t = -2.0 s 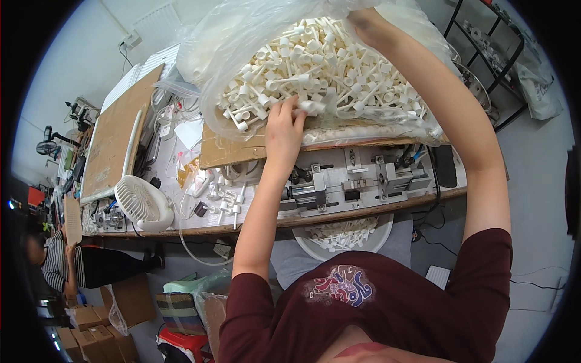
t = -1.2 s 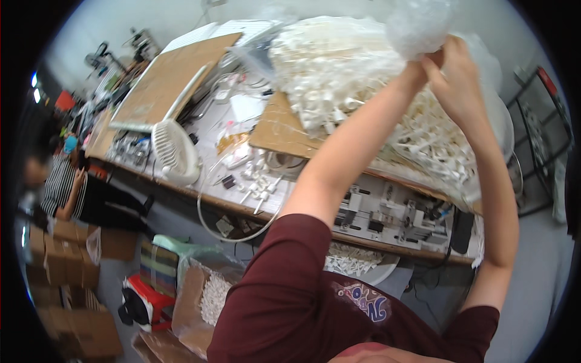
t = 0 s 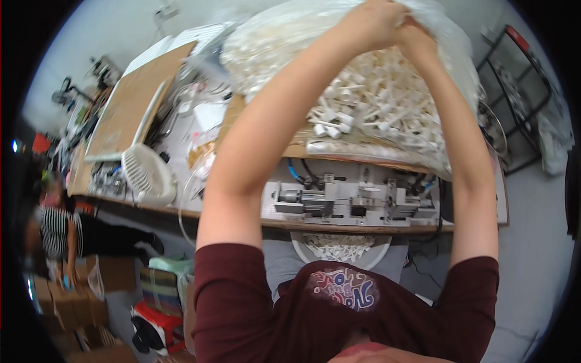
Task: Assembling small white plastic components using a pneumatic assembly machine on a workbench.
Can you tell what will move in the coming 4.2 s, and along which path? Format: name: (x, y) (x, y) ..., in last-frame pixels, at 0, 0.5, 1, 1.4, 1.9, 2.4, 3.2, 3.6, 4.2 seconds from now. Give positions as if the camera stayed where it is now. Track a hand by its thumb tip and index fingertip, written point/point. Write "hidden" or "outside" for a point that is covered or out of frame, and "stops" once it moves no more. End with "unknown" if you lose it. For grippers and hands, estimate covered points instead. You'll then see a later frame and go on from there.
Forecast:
left hand: (398, 44)/(403, 17) (377, 130)/(393, 116) (378, 148)/(388, 145) (354, 225)/(365, 207) (342, 261)/(357, 251) (345, 268)/(361, 260) (342, 257)/(341, 234) (358, 330)/(344, 312) (395, 138)/(400, 132)
right hand: (397, 32)/(401, 23) (422, 163)/(424, 156) (445, 147)/(443, 142) (420, 188)/(423, 181) (405, 261)/(416, 246) outside (360, 355)/(371, 345) outside (390, 272)/(399, 267)

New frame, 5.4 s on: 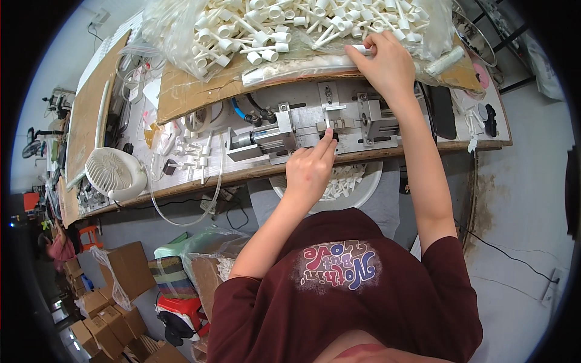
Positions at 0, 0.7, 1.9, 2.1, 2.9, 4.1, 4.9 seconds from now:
white plastic stem part: (361, 49) (341, 133) hidden hidden hidden hidden hidden
left hand: (331, 155)/(333, 143) (329, 167)/(330, 153) (321, 181)/(323, 174) (318, 182)/(321, 175) (311, 197)/(317, 193) (318, 218)/(320, 208) (312, 199)/(308, 187)
right hand: (348, 48)/(366, 45) (349, 162)/(347, 149) (338, 155)/(335, 146) (338, 156)/(335, 148) (480, 148)/(484, 146) (491, 116)/(495, 114) (395, 132)/(390, 121)

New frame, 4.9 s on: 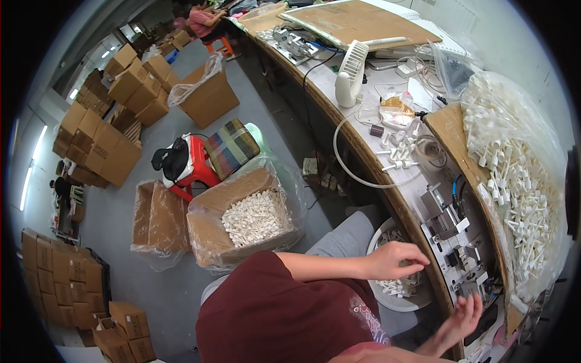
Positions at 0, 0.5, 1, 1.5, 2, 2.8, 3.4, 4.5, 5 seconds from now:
small metal pin: hidden (402, 213) (382, 207) (386, 202) (403, 115) hidden hidden hidden hidden
left hand: (418, 270)/(425, 263) (375, 191)/(374, 173) (354, 106)/(327, 86) (358, 104)/(333, 87) (328, 107)/(329, 99) (324, 73)/(323, 70) (331, 89)/(338, 84) stops
right hand: (471, 301)/(475, 293) (404, 218)/(409, 209) (386, 212)/(388, 209) (390, 201)/(387, 195) (403, 121)/(402, 120) (390, 66)/(390, 66) (388, 61)/(385, 61) (392, 67)/(390, 67) (393, 66)/(391, 66)

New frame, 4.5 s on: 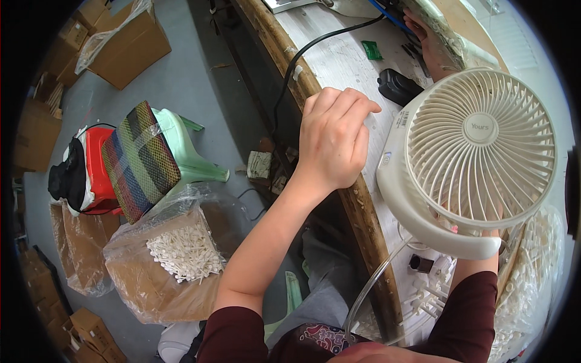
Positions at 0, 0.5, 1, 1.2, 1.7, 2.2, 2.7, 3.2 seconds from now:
left hand: (361, 124)/(378, 112) (365, 127)/(380, 115) (362, 126)/(374, 117) (362, 125)/(374, 117) (368, 134)/(377, 121) stops
right hand: (476, 105)/(467, 97) (477, 105)/(468, 97) (473, 95)/(465, 86) (471, 84)/(463, 76) (437, 38)/(429, 33) (414, 23)/(408, 19) (409, 18)/(403, 14) (409, 19)/(403, 14)

